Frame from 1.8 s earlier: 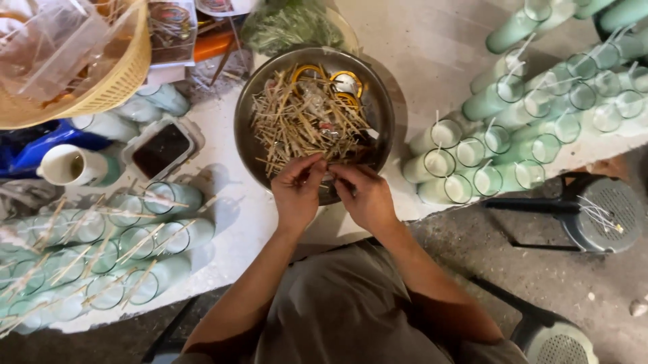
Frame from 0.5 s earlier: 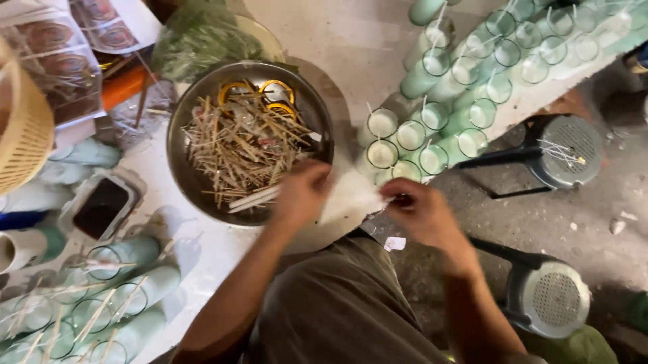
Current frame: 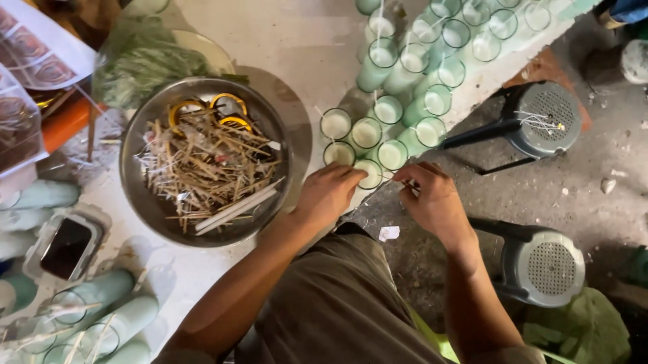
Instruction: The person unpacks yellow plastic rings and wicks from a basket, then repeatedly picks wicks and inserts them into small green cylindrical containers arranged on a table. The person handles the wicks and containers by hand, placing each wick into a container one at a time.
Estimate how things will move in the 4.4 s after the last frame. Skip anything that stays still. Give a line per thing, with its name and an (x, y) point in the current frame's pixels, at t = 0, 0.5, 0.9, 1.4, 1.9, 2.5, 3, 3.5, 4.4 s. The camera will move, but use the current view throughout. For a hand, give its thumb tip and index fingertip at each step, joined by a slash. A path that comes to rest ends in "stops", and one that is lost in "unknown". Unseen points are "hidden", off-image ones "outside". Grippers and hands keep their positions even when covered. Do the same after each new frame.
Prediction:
green glass candle jar: (366, 176) (366, 176) (366, 176) (366, 176) (366, 176) (371, 177) (267, 269) (141, 362) (150, 357)
wooden wick-holder stick: (393, 181) (359, 180) (364, 180) (362, 179) (364, 177) outside stops
left hand: (356, 182)/(363, 178) (359, 177)/(365, 160) (355, 186)/(367, 158) (356, 187)/(366, 156) (356, 186)/(364, 159) (336, 182)/(329, 180) (155, 355)/(163, 357) outside (186, 239)/(177, 243)
right hand: (408, 187)/(395, 177) (378, 185)/(367, 182) (365, 180)/(367, 174) (361, 182)/(369, 173) (376, 171)/(376, 170) (377, 200)/(379, 194) (291, 287)/(285, 283) (176, 354)/(158, 362) (239, 187)/(227, 174)

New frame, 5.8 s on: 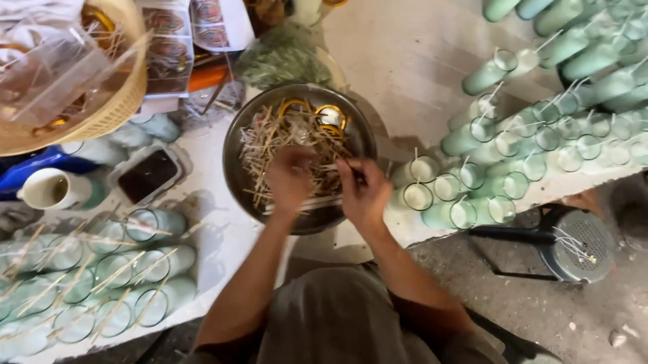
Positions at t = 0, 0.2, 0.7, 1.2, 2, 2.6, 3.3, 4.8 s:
green glass candle jar: (412, 197) (412, 197) (412, 197) (412, 197) (412, 197) (412, 197) (321, 211) (185, 219)
wooden wick-holder stick: (342, 162) (368, 161) (378, 188) (442, 199) (404, 195) (410, 196) (178, 215) (178, 215)
left hand: (303, 151)/(307, 153) (303, 157)/(293, 146) (397, 177)/(392, 171) (425, 185)/(430, 178) (406, 187)/(409, 182) (409, 186)/(405, 179) (121, 261)/(119, 260) (260, 212)/(255, 210)
right hand: (338, 162)/(343, 168) (369, 163)/(370, 168) (399, 198)/(399, 191) (472, 210)/(467, 197) (419, 197)/(414, 187) (425, 200)/(425, 195) (328, 230)/(326, 222) (316, 185)/(315, 178)

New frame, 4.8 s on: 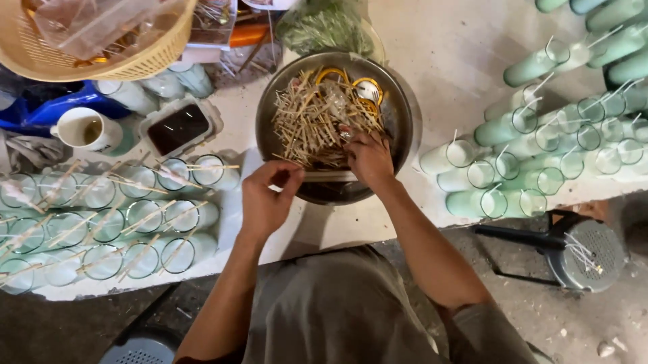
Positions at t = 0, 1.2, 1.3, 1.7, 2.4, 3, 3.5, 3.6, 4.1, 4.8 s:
green glass candle jar: (448, 157) (448, 157) (448, 157) (448, 157) (448, 157) (448, 157) (448, 157) (448, 157) (457, 158) (420, 161)
wooden wick-holder stick: hidden (350, 178) (351, 178) (405, 149) (474, 158) (433, 157) (435, 151) (442, 150) (367, 168) (221, 202)
left hand: (301, 172)/(297, 169) (355, 175)/(355, 170) (357, 176)/(357, 173) (387, 161)/(380, 138) (453, 142)/(458, 125) (444, 149)/(443, 146) (448, 148)/(448, 143) (447, 148)/(449, 142) (446, 142)/(434, 138) (281, 226)/(280, 237)
right hand: (347, 158)/(346, 151) (355, 155)/(350, 154) (366, 152)/(361, 152) (423, 145)/(427, 145) (496, 148)/(495, 145) (462, 152)/(461, 152) (459, 139)/(460, 135) (469, 143)/(469, 140) (470, 163)/(480, 160) (426, 179)/(431, 179)

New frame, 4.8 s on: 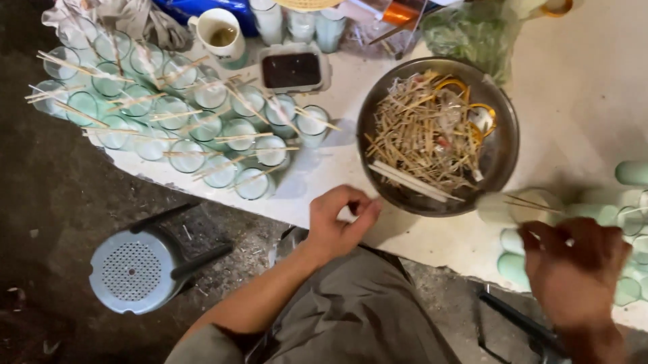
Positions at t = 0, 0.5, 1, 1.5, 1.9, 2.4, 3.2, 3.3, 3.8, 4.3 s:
green glass candle jar: (516, 208) (315, 169) (302, 162) stops
wooden wick-holder stick: hidden hidden hidden (428, 164) (454, 160) (462, 175) (604, 308) (592, 301) (571, 277) (575, 285)
left hand: (381, 206)/(372, 214) (286, 228)/(279, 233) (284, 216)/(278, 224) (428, 157)/(423, 147) (445, 152)/(447, 145) (430, 158)/(441, 154) (547, 274)/(550, 273) (545, 273)/(550, 271) (553, 272)/(588, 270) (547, 275)/(577, 271)
right hand: (520, 228)/(525, 231) (325, 192)/(317, 185) (426, 164)/(417, 152) (428, 169)/(430, 154) (455, 170)/(450, 160) (455, 185)/(460, 175) (606, 322)/(607, 308) (598, 320)/(598, 306) (562, 285)/(565, 279) (586, 291)/(588, 289)

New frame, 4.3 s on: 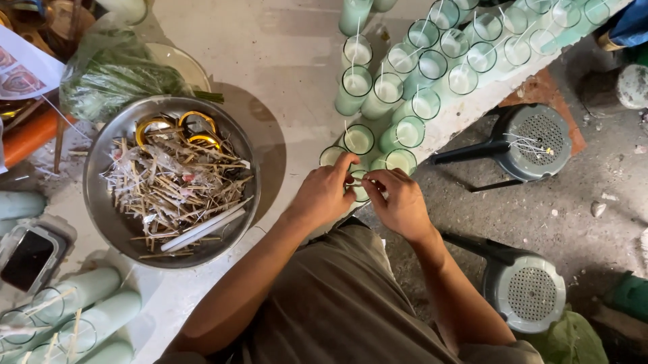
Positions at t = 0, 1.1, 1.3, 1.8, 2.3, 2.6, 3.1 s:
metal bowl of sticks: (171, 182) (171, 182) (171, 182) (171, 182) (184, 181) (190, 182) (181, 187)
green glass candle jar: (357, 187) (165, 334) (125, 361) outside stops
wooden wick-holder stick: (358, 183) (123, 355) outside outside outside hidden hidden
left hand: (346, 190)/(356, 165) outside outside/(11, 307) (34, 282)/(56, 286) (83, 265)/(73, 256) (153, 251)/(139, 240) (176, 234)/(167, 224)
right hand: (365, 182)/(365, 179) (195, 338)/(185, 337) outside (198, 284)/(192, 274) (257, 226)/(262, 225) (273, 223)/(266, 216) (244, 177)/(249, 171)

